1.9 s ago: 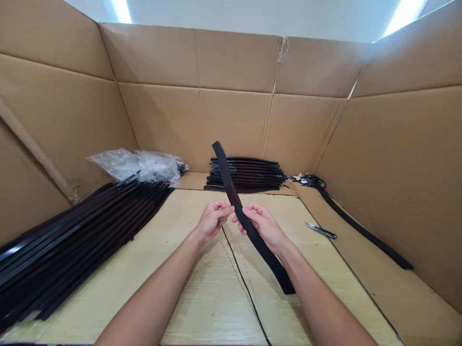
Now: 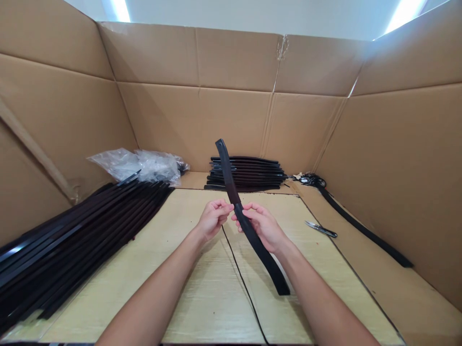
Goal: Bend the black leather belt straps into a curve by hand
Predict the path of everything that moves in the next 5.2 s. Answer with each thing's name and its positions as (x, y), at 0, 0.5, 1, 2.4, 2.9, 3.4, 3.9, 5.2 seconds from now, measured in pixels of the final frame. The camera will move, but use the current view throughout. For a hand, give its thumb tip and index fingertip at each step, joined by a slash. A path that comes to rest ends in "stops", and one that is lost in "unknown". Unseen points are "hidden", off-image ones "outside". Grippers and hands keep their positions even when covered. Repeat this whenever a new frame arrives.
left hand: (235, 207)/(223, 211) (239, 208)/(229, 211) (236, 206)/(225, 212) (242, 210)/(234, 211) (236, 205)/(225, 211) (237, 211)/(233, 214) (237, 204)/(226, 212) (240, 212)/(227, 215)
right hand: (241, 210)/(241, 212) (235, 220)/(233, 213) (242, 207)/(241, 211) (235, 219)/(234, 214) (242, 205)/(240, 211) (234, 227)/(235, 220) (241, 209)/(242, 211) (243, 204)/(241, 218)

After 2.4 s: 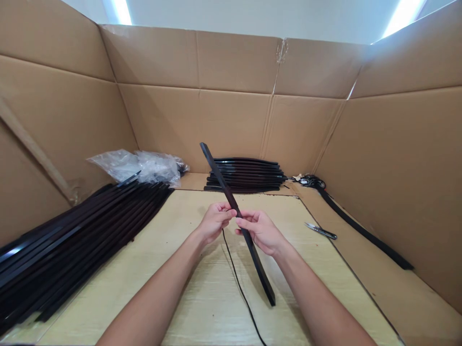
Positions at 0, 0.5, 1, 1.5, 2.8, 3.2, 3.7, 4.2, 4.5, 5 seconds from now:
right hand: (235, 221)/(234, 216) (242, 207)/(240, 213) (234, 228)/(234, 222) (241, 210)/(241, 212) (243, 206)/(240, 220) (239, 214)/(239, 211) (232, 224)/(239, 220) (241, 206)/(246, 217) (235, 215)/(235, 210) (239, 212)/(240, 215)

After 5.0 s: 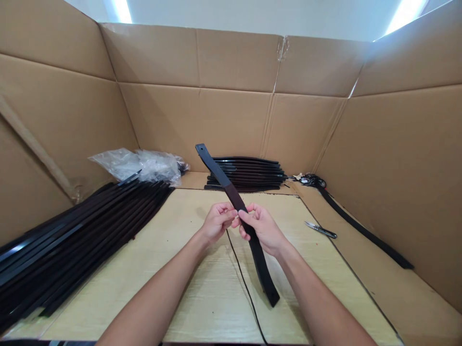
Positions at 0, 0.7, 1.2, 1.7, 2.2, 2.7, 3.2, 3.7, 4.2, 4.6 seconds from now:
left hand: (239, 211)/(232, 216) (241, 210)/(231, 215) (235, 206)/(223, 212) (240, 207)/(229, 211) (238, 208)/(225, 212) (238, 211)/(231, 211) (236, 209)/(224, 213) (239, 209)/(231, 210) (237, 205)/(225, 211) (240, 212)/(233, 211)
right hand: (239, 211)/(240, 214) (235, 221)/(234, 215) (241, 209)/(236, 209) (234, 218)/(234, 209) (240, 209)/(240, 212) (234, 223)/(233, 213) (242, 208)/(242, 218) (234, 219)/(233, 211) (243, 205)/(243, 213) (233, 222)/(232, 213)

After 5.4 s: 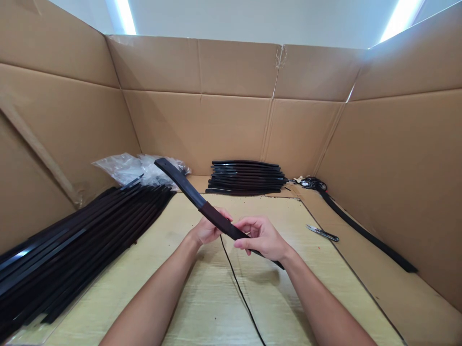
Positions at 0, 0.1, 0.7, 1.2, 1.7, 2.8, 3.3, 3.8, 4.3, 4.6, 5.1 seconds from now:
curved black strap: (226, 227) (225, 227) (234, 219) (240, 221) (244, 221) (245, 220) (246, 220) (246, 214) (246, 214) (241, 213) (245, 221)
left hand: (230, 221)/(225, 220) (230, 219)/(226, 221) (234, 222)/(229, 219) (236, 217)/(236, 219) (239, 212)/(227, 220) (241, 218)/(235, 218) (240, 216)/(230, 217) (240, 211)/(229, 214) (239, 212)/(230, 216) (242, 213)/(230, 214) (240, 215)/(230, 221)
right hand: (232, 246)/(229, 231) (233, 247)/(228, 231) (233, 234)/(234, 224) (232, 232)/(241, 226) (245, 208)/(243, 223) (238, 221)/(242, 219) (246, 209)/(245, 220) (248, 208)/(243, 213) (247, 207)/(243, 213) (240, 219)/(239, 210) (241, 217)/(245, 220)

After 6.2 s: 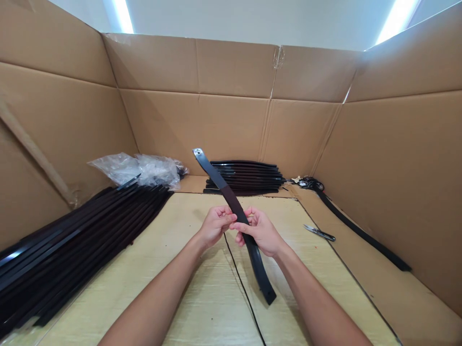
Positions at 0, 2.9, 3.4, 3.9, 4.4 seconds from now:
left hand: (240, 216)/(230, 219) (231, 214)/(232, 216) (235, 208)/(225, 219) (234, 205)/(224, 215) (237, 213)/(228, 213)
right hand: (234, 224)/(240, 220) (230, 226)/(235, 217) (231, 225)/(239, 211) (235, 216)/(235, 205) (232, 222)/(232, 212)

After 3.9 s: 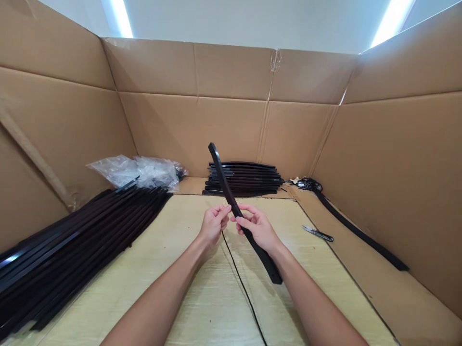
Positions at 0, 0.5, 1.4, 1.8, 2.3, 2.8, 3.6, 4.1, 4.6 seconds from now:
left hand: (233, 207)/(223, 217) (235, 215)/(227, 214) (236, 220)/(232, 216) (235, 218)/(226, 220) (239, 216)/(233, 212) (238, 218)/(231, 218) (238, 214)/(229, 218) (236, 220)/(234, 219) (236, 214)/(228, 222)
right hand: (233, 218)/(233, 207) (230, 223)/(231, 213) (230, 230)/(230, 222) (231, 225)/(238, 223) (234, 220)/(235, 210) (232, 225)/(239, 219) (236, 219)/(239, 218) (232, 236)/(229, 213) (239, 212)/(230, 212)

